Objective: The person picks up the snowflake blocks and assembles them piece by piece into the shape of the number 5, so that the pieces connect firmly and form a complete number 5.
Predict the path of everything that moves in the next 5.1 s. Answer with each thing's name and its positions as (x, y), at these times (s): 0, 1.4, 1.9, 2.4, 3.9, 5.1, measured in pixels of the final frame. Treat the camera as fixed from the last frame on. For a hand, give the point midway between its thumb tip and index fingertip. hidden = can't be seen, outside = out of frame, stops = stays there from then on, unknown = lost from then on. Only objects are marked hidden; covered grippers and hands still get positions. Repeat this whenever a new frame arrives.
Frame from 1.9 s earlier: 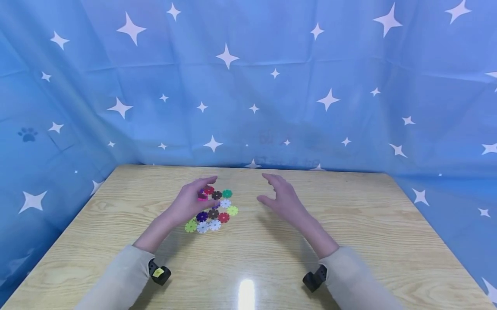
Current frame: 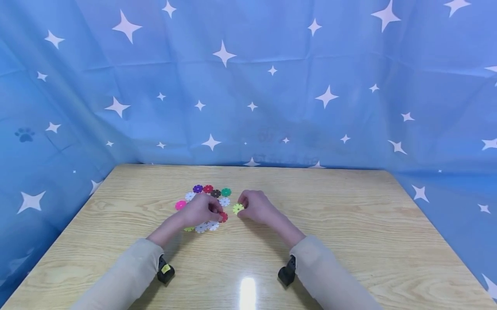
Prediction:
yellow snowflake block: (238, 208) (252, 202) (249, 203) stops
red snowflake block: (223, 217) (230, 206) (239, 205) (240, 206) (242, 204) (243, 203)
left hand: (229, 218) (234, 206) (242, 206) (245, 208) (246, 205) (246, 203)
right hand: (245, 211) (260, 199) (258, 200) (257, 202) (258, 201) (254, 200)

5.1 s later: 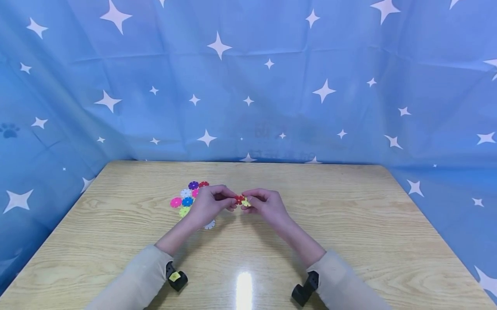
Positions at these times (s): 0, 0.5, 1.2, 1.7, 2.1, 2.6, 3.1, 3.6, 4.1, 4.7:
white snowflake block: (210, 224) (210, 224) (210, 224) (210, 224) (210, 223) (209, 220) (218, 211) (228, 208) stops
left hand: (242, 200) (243, 201) (219, 208) (219, 221) (218, 224) (217, 219) (226, 209) (234, 205) (236, 205) (237, 202)
right hand: (250, 197) (247, 201) (251, 203) (251, 205) (251, 205) (256, 199) (254, 202) (250, 207) stops

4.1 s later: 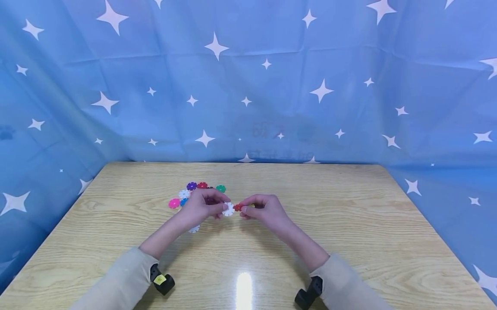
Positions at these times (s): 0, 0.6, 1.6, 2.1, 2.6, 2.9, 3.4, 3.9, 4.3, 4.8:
yellow snowflake block: hidden hidden (252, 203) (253, 204) (253, 208) (256, 207) (258, 208) (268, 199) (264, 201) (262, 205)
red snowflake block: (238, 208) (238, 206) (239, 205) (244, 206) (244, 209) (247, 207) (248, 209) (258, 198) (254, 201) (252, 205)
white snowflake block: (228, 209) (228, 207) (231, 207) (234, 207) (235, 207) (237, 206) (238, 208) (248, 197) (245, 201) (242, 205)
left hand: (234, 206) (235, 203) (236, 203) (237, 204) (236, 207) (229, 208) (202, 226) (200, 227) (205, 228) (207, 229)
right hand: (246, 209) (246, 206) (246, 206) (243, 204) (241, 207) (243, 207) (244, 209) (254, 198) (251, 201) (249, 206)

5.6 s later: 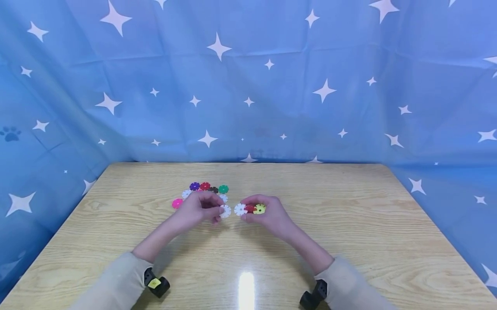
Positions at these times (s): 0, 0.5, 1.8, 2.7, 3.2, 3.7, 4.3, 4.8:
white snowflake block: (241, 209) (241, 211) (243, 213) (246, 214) (243, 221) (247, 220) (247, 222) (244, 223)
white snowflake block: (225, 211) (232, 211) (237, 212) (239, 214) (238, 215) (238, 212) (239, 214) (235, 215)
left hand: (230, 211) (235, 211) (239, 213) (240, 216) (241, 218) (219, 215) (192, 224) (194, 226)

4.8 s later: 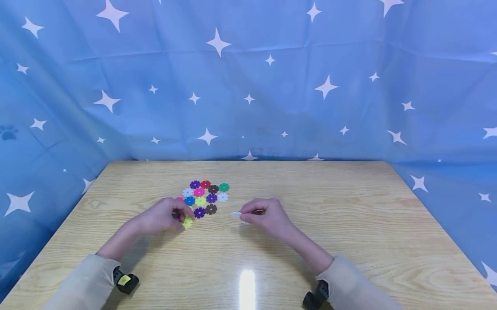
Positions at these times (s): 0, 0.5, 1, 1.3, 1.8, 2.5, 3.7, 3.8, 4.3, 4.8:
white snowflake block: (245, 222) (245, 223) (246, 224) (247, 224) (249, 224) (251, 223) (254, 228) stops
white snowflake block: (236, 214) (236, 215) (237, 216) (237, 217) (241, 216) (242, 215) (246, 221) stops
yellow snowflake block: (187, 222) (187, 223) (184, 222) (184, 223) (193, 227) (224, 217) (235, 224) (235, 225) (235, 226) (238, 221)
left hand: (195, 225) (194, 225) (194, 226) (194, 227) (202, 224) (231, 213) (243, 218) stops
right hand: (246, 217) (246, 218) (248, 218) (247, 219) (251, 218) (253, 217) (255, 222) stops

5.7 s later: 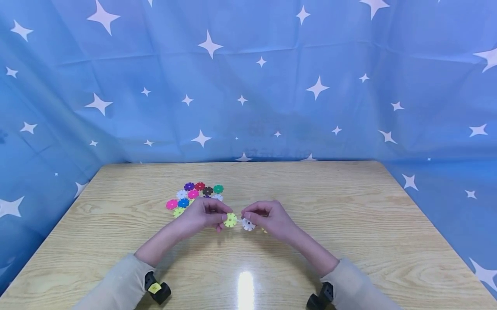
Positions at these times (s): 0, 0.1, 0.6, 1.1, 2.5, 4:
yellow snowflake block: (264, 230) (264, 232) (264, 246) (265, 248) (253, 256) (252, 252)
white snowflake block: (248, 225) (248, 226) (248, 235) (250, 234) stops
yellow snowflake block: (231, 220) (230, 220) (232, 225) (236, 222) (244, 215) (248, 211)
brown snowflake block: hidden hidden hidden hidden (206, 210) (223, 210)
left hand: (235, 216) (235, 216) (236, 220) (229, 216) (213, 211) (227, 211)

